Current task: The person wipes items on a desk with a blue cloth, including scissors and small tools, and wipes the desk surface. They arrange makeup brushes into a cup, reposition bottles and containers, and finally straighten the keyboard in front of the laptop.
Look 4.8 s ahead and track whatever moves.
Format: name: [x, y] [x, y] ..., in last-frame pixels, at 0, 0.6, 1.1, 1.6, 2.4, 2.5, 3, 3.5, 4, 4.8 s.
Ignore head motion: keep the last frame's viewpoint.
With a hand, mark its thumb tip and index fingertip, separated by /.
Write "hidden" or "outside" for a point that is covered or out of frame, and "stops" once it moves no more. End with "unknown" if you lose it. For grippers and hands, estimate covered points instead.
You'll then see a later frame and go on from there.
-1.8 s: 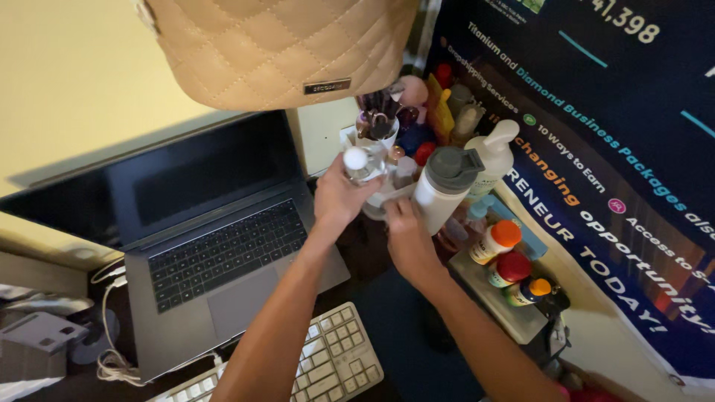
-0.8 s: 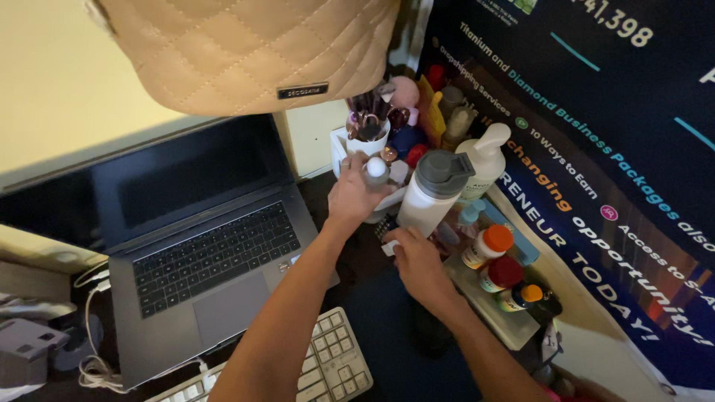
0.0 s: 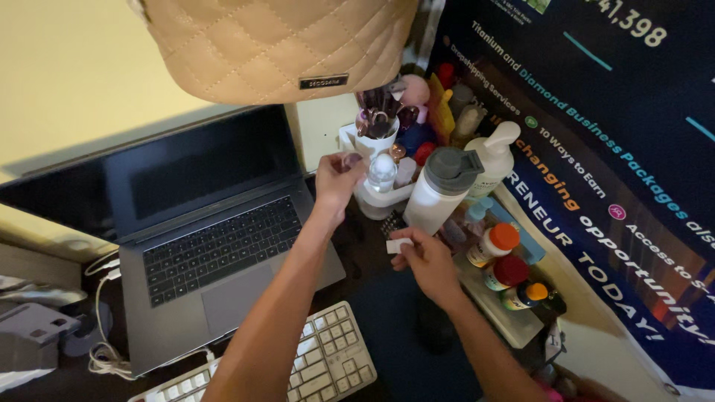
small jar with purple lid: [352, 162] [360, 161] [403, 149] stops
small flat white piece: [398, 246] [397, 241] [393, 258] [396, 265] [397, 249] [391, 237] [376, 195] hidden hidden hidden
left hand: [367, 161]/[353, 156] [372, 160]/[369, 160] [412, 155]/[401, 135] [406, 150]/[402, 137] [386, 186]/[387, 171] [379, 207]/[379, 196] [377, 197]/[371, 192] [391, 191]/[388, 182] [397, 186]/[394, 167] [368, 239]/[365, 225]
right hand: [404, 244]/[393, 236] [403, 243]/[394, 228] [398, 257]/[388, 248] [400, 264]/[390, 256] [404, 251]/[402, 233] [400, 240]/[399, 222] [384, 241]/[384, 227] [390, 277]/[386, 266] [394, 274]/[390, 262] [398, 283]/[393, 267]

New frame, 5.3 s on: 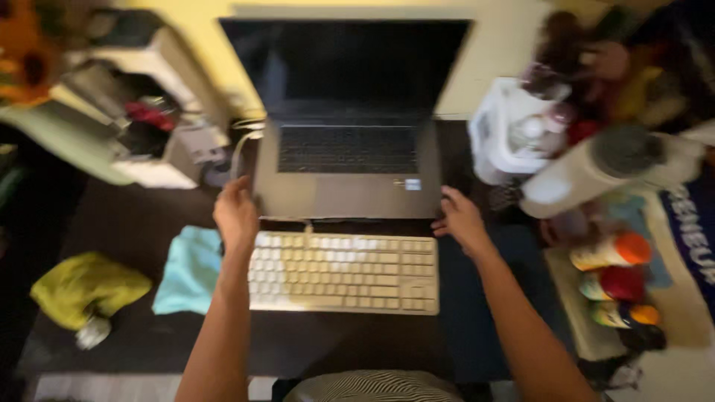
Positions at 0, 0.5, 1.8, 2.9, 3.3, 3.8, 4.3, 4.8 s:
light blue cloth: [190, 271] [190, 271] [133, 193] [198, 238] [177, 260] [146, 293] [181, 226] [165, 230]
coiled white cable: [226, 199] [226, 199] [226, 199] [255, 189] [244, 184] [241, 189] [226, 192] [225, 194]
left hand: [244, 190]/[247, 180] [234, 204]/[236, 193] [60, 275]/[55, 261] [235, 165]/[225, 149] [234, 159]/[224, 139] [233, 165]/[227, 152] [225, 159]/[224, 146] [223, 164]/[221, 154]
right hand: [444, 203]/[442, 187] [429, 198]/[433, 177] [108, 211]/[96, 203] [175, 245]/[168, 225] [178, 224]/[181, 213] [142, 291]/[127, 252] [169, 236]/[163, 214] [148, 235]/[142, 224]

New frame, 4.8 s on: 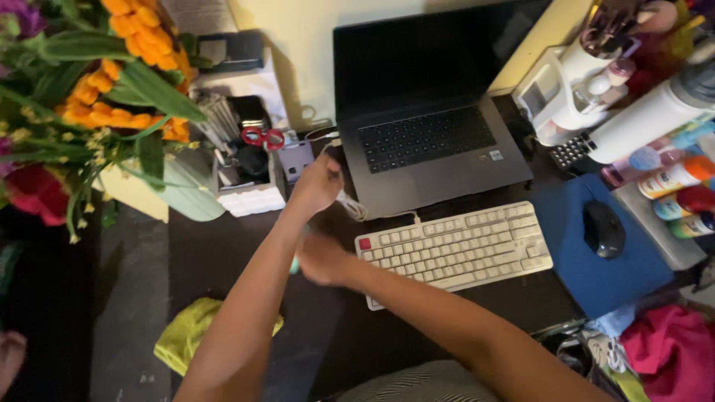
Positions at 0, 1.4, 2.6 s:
light blue cloth: [298, 255] [318, 271] [300, 284]
coiled white cable: [352, 207] [355, 241] [355, 241]
white keyboard with one red key: [452, 256] [452, 256] [425, 267]
left hand: [339, 177]/[332, 168] [368, 177]/[370, 166] [355, 264]/[343, 251]
right hand: [294, 261]/[281, 252] [322, 302]/[308, 295] [508, 219]/[499, 221]

